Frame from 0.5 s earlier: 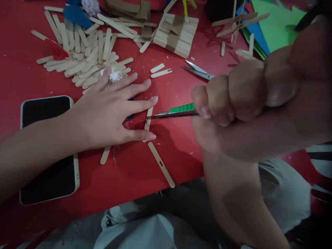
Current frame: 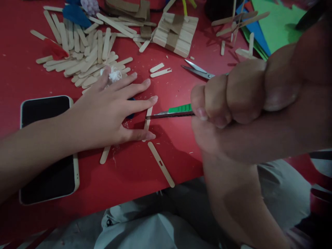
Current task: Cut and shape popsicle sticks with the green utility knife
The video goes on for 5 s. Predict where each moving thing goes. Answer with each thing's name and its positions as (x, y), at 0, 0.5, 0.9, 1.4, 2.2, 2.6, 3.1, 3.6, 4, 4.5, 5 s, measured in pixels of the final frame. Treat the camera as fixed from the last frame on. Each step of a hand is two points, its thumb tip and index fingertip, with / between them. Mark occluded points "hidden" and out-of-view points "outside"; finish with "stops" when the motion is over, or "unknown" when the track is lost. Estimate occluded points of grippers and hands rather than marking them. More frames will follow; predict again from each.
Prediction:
green utility knife: (185, 109) (185, 110) hidden (186, 112) (188, 110) (188, 109) (182, 114) (194, 110) (185, 110) stops

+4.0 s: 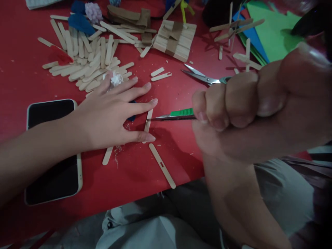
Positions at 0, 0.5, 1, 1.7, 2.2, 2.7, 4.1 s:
green utility knife: (185, 113) (186, 112) (186, 113) (198, 120) hidden hidden (242, 115)
left hand: (151, 137)/(155, 104) (151, 137)/(154, 105) (151, 136)/(154, 104) (154, 138)/(154, 103) (153, 140)/(153, 103) (153, 139)/(152, 104) (158, 131)/(150, 99)

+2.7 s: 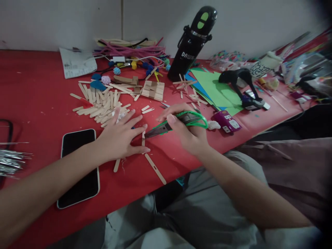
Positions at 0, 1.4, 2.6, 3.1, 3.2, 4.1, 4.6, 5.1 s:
green utility knife: (179, 122) (183, 130) (185, 135) (193, 131) (195, 135) (199, 115) (191, 118) (179, 119)
wooden popsicle stick: (143, 139) (143, 139) (143, 139) (143, 139) (143, 139) (137, 129) (148, 117) (147, 113)
left hand: (149, 150)/(147, 128) (152, 144)/(145, 125) (151, 144)/(147, 127) (150, 145)/(146, 125) (149, 145)/(147, 125) (144, 119)/(139, 118) (141, 113)/(139, 113) (137, 114)/(139, 117)
right hand: (169, 118)/(169, 122) (159, 127)/(162, 130) (159, 131)/(162, 134) (168, 131)/(170, 128) (171, 137)/(172, 129) (220, 106)/(192, 119) (203, 126)/(189, 111) (186, 127)/(183, 115)

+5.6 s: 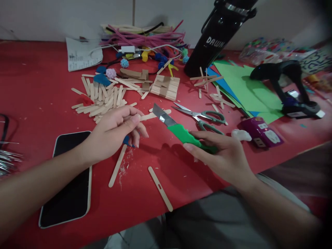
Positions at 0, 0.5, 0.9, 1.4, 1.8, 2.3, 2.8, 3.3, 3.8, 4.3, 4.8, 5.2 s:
green utility knife: (184, 135) (185, 139) (180, 147) (193, 134) (180, 145) (188, 135) (196, 120) (206, 127) (199, 125) (190, 135) (187, 145) (187, 143)
wooden popsicle stick: (154, 115) (154, 121) (155, 118) (152, 119) (155, 117) (153, 120) (157, 126) (170, 148) (172, 138) (149, 133) (151, 134) (154, 135)
left hand: (142, 116)/(141, 124) (145, 121)/(144, 134) (144, 119)/(141, 133) (142, 119)/(140, 133) (144, 118)/(139, 132) (144, 120)/(139, 134) (149, 125)/(142, 137) (165, 143)/(146, 150) (180, 116)/(158, 129) (150, 116)/(138, 127) (153, 119)/(143, 127) (158, 120)/(147, 129)
right hand: (185, 144)/(185, 138) (181, 146)/(191, 152) (176, 156)/(180, 153) (187, 142)/(192, 145) (176, 153)/(179, 151) (183, 144)/(188, 148) (194, 130)/(196, 136) (183, 147)/(190, 145) (181, 147)/(190, 142) (193, 140)/(185, 135) (192, 152)/(180, 144) (192, 152)/(180, 141)

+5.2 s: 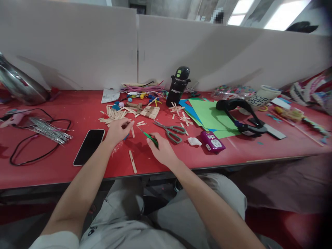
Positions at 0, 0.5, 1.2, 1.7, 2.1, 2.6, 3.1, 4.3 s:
green utility knife: (149, 137) (148, 140) (146, 141) (146, 137) (156, 131) (167, 113) (169, 127) (161, 132)
wooden popsicle stick: (132, 131) (132, 130) (132, 130) (131, 130) (136, 137) (137, 140) (141, 146) (143, 151)
left hand: (133, 123)/(130, 128) (132, 122)/(128, 127) (132, 122)/(127, 127) (131, 122)/(127, 128) (136, 126)/(131, 134) (140, 130)/(135, 136) (145, 135)/(141, 137) (141, 160)/(146, 145)
right hand: (149, 140)/(148, 137) (148, 142)/(146, 144) (146, 143)/(141, 143) (148, 140)/(144, 140) (154, 135)/(157, 128) (163, 126)/(162, 123) (161, 130)/(168, 136) (144, 139)/(152, 142)

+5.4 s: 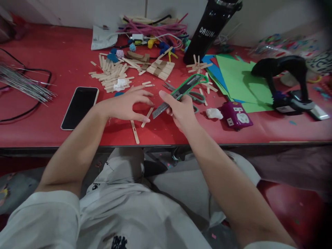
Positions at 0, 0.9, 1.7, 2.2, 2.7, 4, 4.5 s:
left hand: (149, 122)/(152, 110) (152, 117)/(151, 118) (155, 116)/(148, 120) (157, 116)/(151, 120) (156, 117)/(148, 122) (160, 118)/(149, 123) (162, 119)/(150, 123)
right hand: (159, 91)/(168, 105) (165, 79)/(174, 101) (165, 80)/(170, 102) (163, 81)/(170, 101) (162, 82)/(170, 102) (165, 77)/(168, 103) (165, 79)/(169, 103)

